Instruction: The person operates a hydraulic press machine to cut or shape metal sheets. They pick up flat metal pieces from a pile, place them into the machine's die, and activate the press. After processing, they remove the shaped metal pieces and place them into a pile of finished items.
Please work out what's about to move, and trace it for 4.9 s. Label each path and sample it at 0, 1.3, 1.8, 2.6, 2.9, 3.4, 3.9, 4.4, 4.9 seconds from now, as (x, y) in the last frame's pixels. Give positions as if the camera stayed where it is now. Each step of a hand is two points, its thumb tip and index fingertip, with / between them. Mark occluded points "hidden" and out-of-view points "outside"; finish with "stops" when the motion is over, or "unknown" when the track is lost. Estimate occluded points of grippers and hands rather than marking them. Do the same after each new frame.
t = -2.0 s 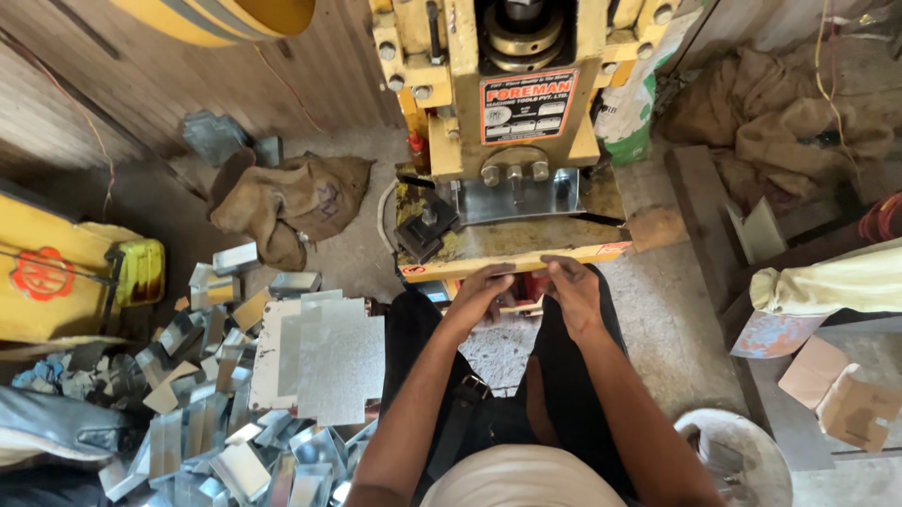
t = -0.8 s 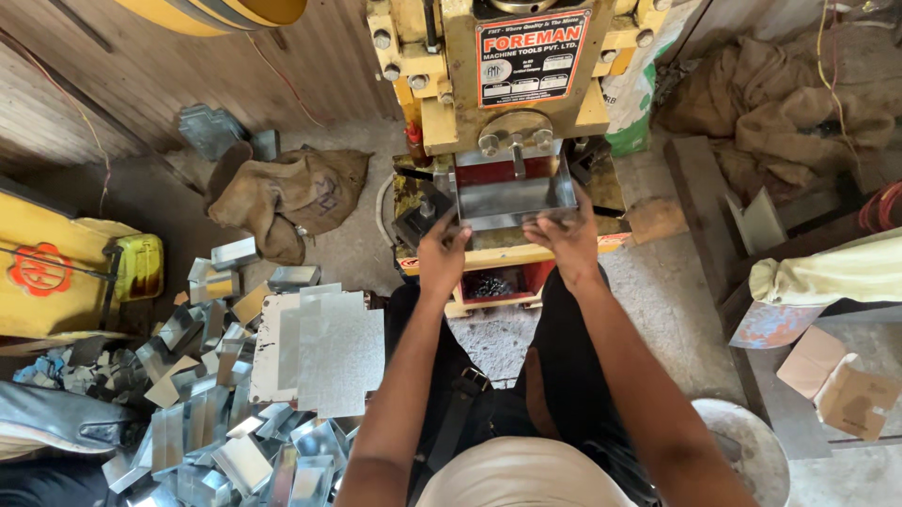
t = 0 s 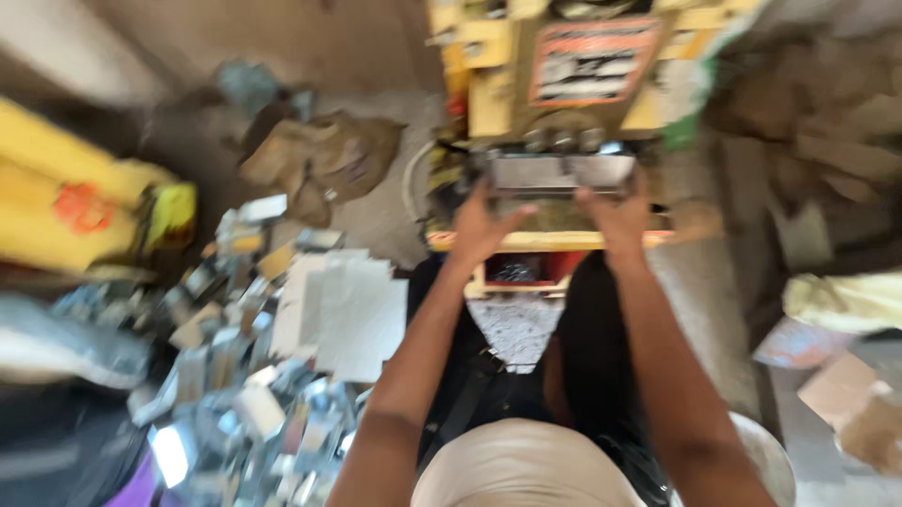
notched galvanized metal sheet: (358, 318) (335, 315) (424, 249) (554, 209) (556, 213) (559, 189) (565, 208) (560, 203) (559, 202)
left hand: (529, 204)/(494, 173) (334, 341)/(336, 345) (367, 300)/(369, 293) (484, 246)/(490, 244) (497, 255)/(503, 247) (470, 223)/(504, 225) (508, 250)/(538, 238) (503, 244)/(506, 246) (489, 242)/(504, 240)
right hand: (586, 192)/(617, 163) (432, 319)/(422, 319) (529, 319)/(498, 302) (615, 261)/(611, 245) (623, 253)/(629, 232) (667, 221)/(637, 206) (574, 294)/(558, 274) (618, 253)/(625, 230) (645, 225)/(617, 216)

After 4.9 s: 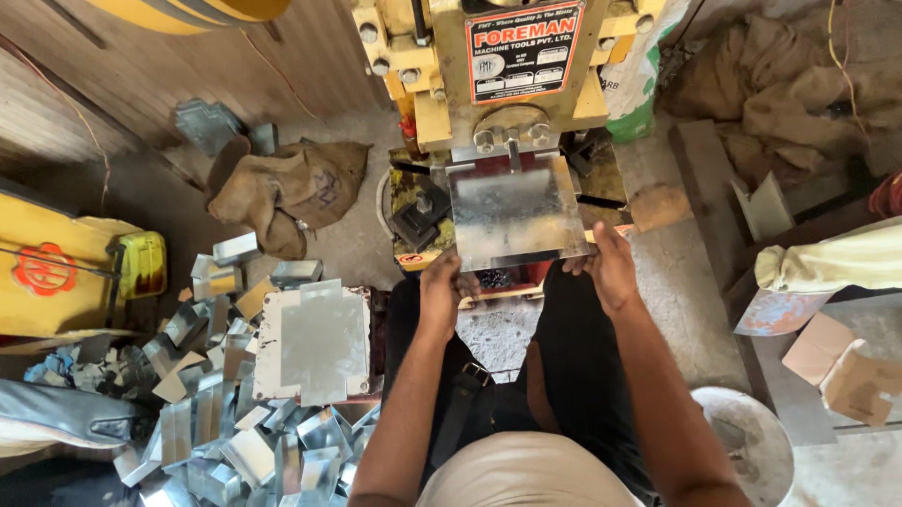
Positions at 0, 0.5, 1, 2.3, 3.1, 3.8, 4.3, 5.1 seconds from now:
notched galvanized metal sheet: (516, 211) (525, 195) (519, 202) (537, 233) (517, 194) (513, 178) (515, 174) (289, 387)
left hand: (455, 259)/(469, 254) (430, 247)/(470, 247) (478, 240)/(482, 230) (501, 244)/(500, 267) (493, 259)/(458, 218) (467, 217)/(438, 192) (480, 235)/(451, 197) (332, 374)/(315, 379)
right hand: (599, 224)/(573, 218) (614, 190)/(579, 195) (545, 242)/(538, 235) (607, 229)/(566, 221) (553, 220)/(577, 180) (544, 207)/(579, 172) (575, 208)/(567, 182) (365, 385)/(342, 352)

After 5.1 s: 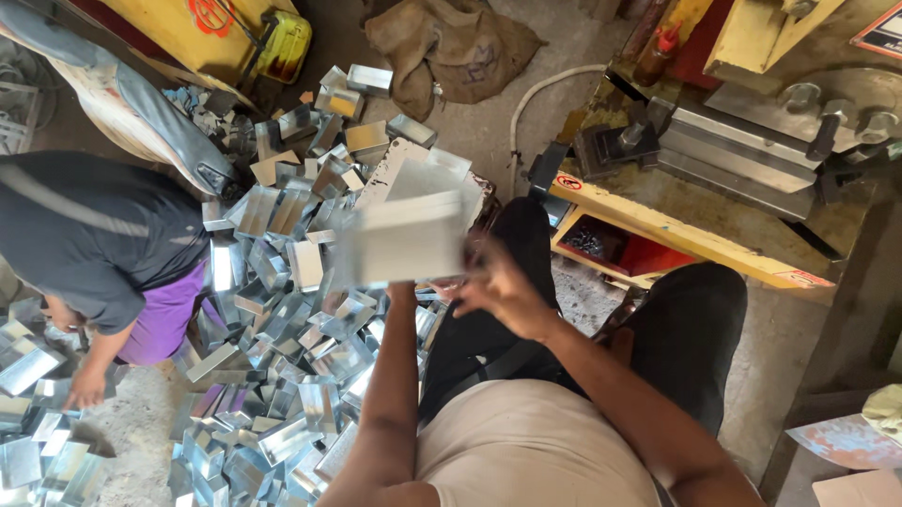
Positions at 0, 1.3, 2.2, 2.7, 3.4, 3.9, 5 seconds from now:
notched galvanized metal sheet: (427, 180) (529, 202) (684, 225) (690, 224) (703, 210) (719, 243) (750, 193)
left hand: (409, 246)/(391, 240) (469, 239)/(468, 220) (625, 221)/(634, 223) (616, 205)/(626, 222) (625, 193)/(650, 226) (656, 244)/(659, 229) (611, 195)/(639, 216)
right hand: (476, 283)/(468, 240) (667, 294)/(632, 278) (752, 271)/(764, 251) (785, 273)/(767, 251) (782, 257)/(772, 239) (771, 331)/(775, 313) (842, 281)/(773, 258)

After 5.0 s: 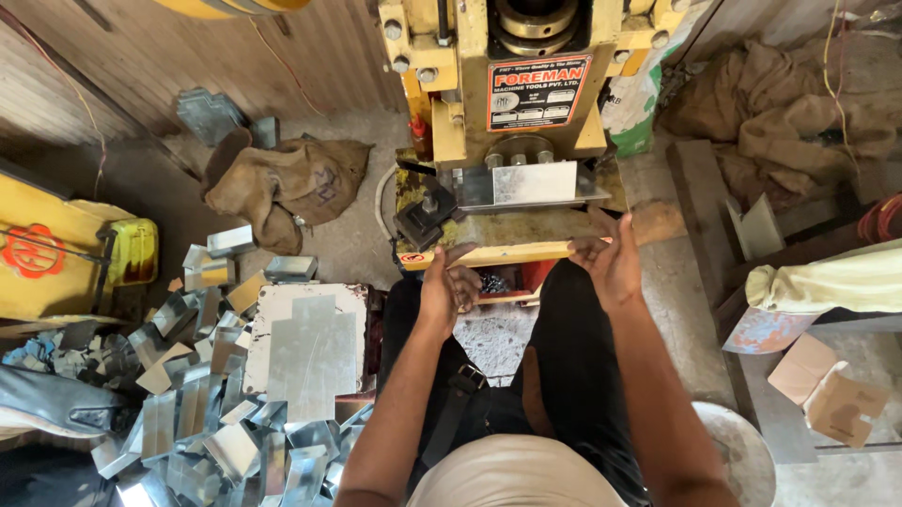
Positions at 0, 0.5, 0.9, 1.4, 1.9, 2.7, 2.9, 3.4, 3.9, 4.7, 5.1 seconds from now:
notched galvanized metal sheet: (533, 187) (541, 217) (515, 209) (522, 180) (538, 229) (513, 193) (515, 191) (518, 195) (515, 241) hidden hidden
notched galvanized metal sheet: (311, 356) (311, 356) (311, 356) (311, 356) (311, 356) (311, 356) (311, 356) (311, 356) (311, 356) (292, 348) (409, 274)
left hand: (436, 245)/(472, 246) (483, 254)/(491, 245) (471, 251)/(466, 236) (508, 246)/(507, 246) (491, 246)/(482, 269) (473, 229)/(451, 200) (475, 228)/(453, 205) (481, 233)/(455, 199) (443, 314)/(440, 290) (284, 379)/(289, 390) (351, 325)/(346, 323)
right hand: (626, 215)/(580, 222) (559, 250)/(556, 235) (525, 250)/(519, 254) (543, 242)/(533, 242) (594, 223)/(564, 215) (546, 222)/(569, 189) (549, 222)/(572, 194) (548, 212)/(569, 182) (573, 236)/(573, 231) (438, 331)/(426, 328) (519, 321)/(489, 315)

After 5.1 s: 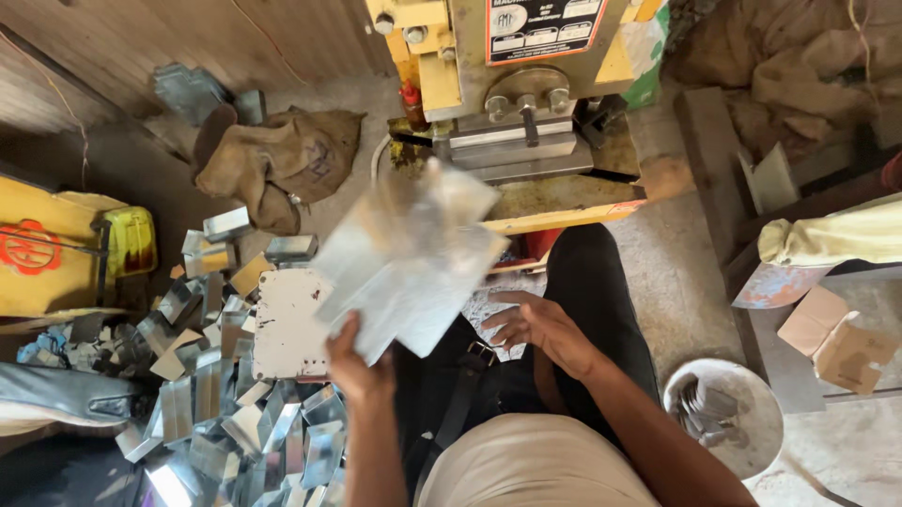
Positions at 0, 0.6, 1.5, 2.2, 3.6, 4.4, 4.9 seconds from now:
notched galvanized metal sheet: (409, 262) (523, 223) (534, 166) (526, 211) (513, 181) (521, 189) (525, 165)
left hand: (353, 318)/(347, 315) (457, 262)/(477, 255) (436, 224)/(471, 221) (496, 245)/(488, 228) (443, 229)/(495, 252) (474, 234)/(470, 221) (519, 206)/(520, 213)
right hand: (527, 305)/(495, 300) (579, 236)/(580, 206) (644, 180)/(591, 181) (592, 282)/(582, 270) (589, 173)/(574, 173) (538, 226)/(531, 235) (564, 219)/(544, 223)

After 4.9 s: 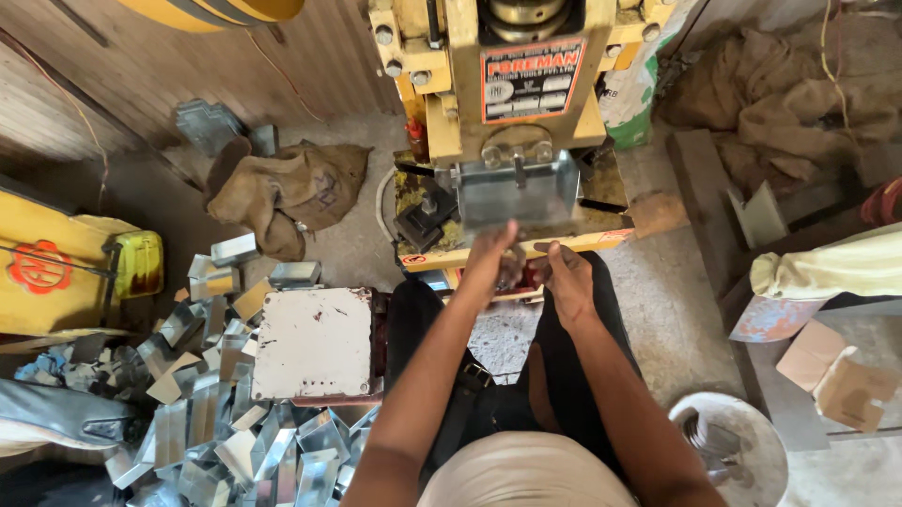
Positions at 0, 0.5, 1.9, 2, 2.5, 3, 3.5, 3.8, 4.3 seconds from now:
notched galvanized metal sheet: (517, 194) (530, 253) (517, 190) (521, 225) (298, 352) hidden hidden hidden hidden
left hand: (511, 232)/(512, 240) (457, 242)/(489, 249) (476, 245)/(459, 226) (471, 262)/(465, 250) (318, 382)/(312, 376) (354, 319)/(352, 314) (404, 244)/(384, 243) (404, 250)/(385, 244) (406, 250)/(394, 240)
right hand: (554, 246)/(536, 249) (616, 231)/(573, 221) (571, 218)/(569, 197) (580, 215)/(568, 207) (375, 366)/(364, 327) (369, 354)/(360, 341) (450, 303)/(447, 299) stops

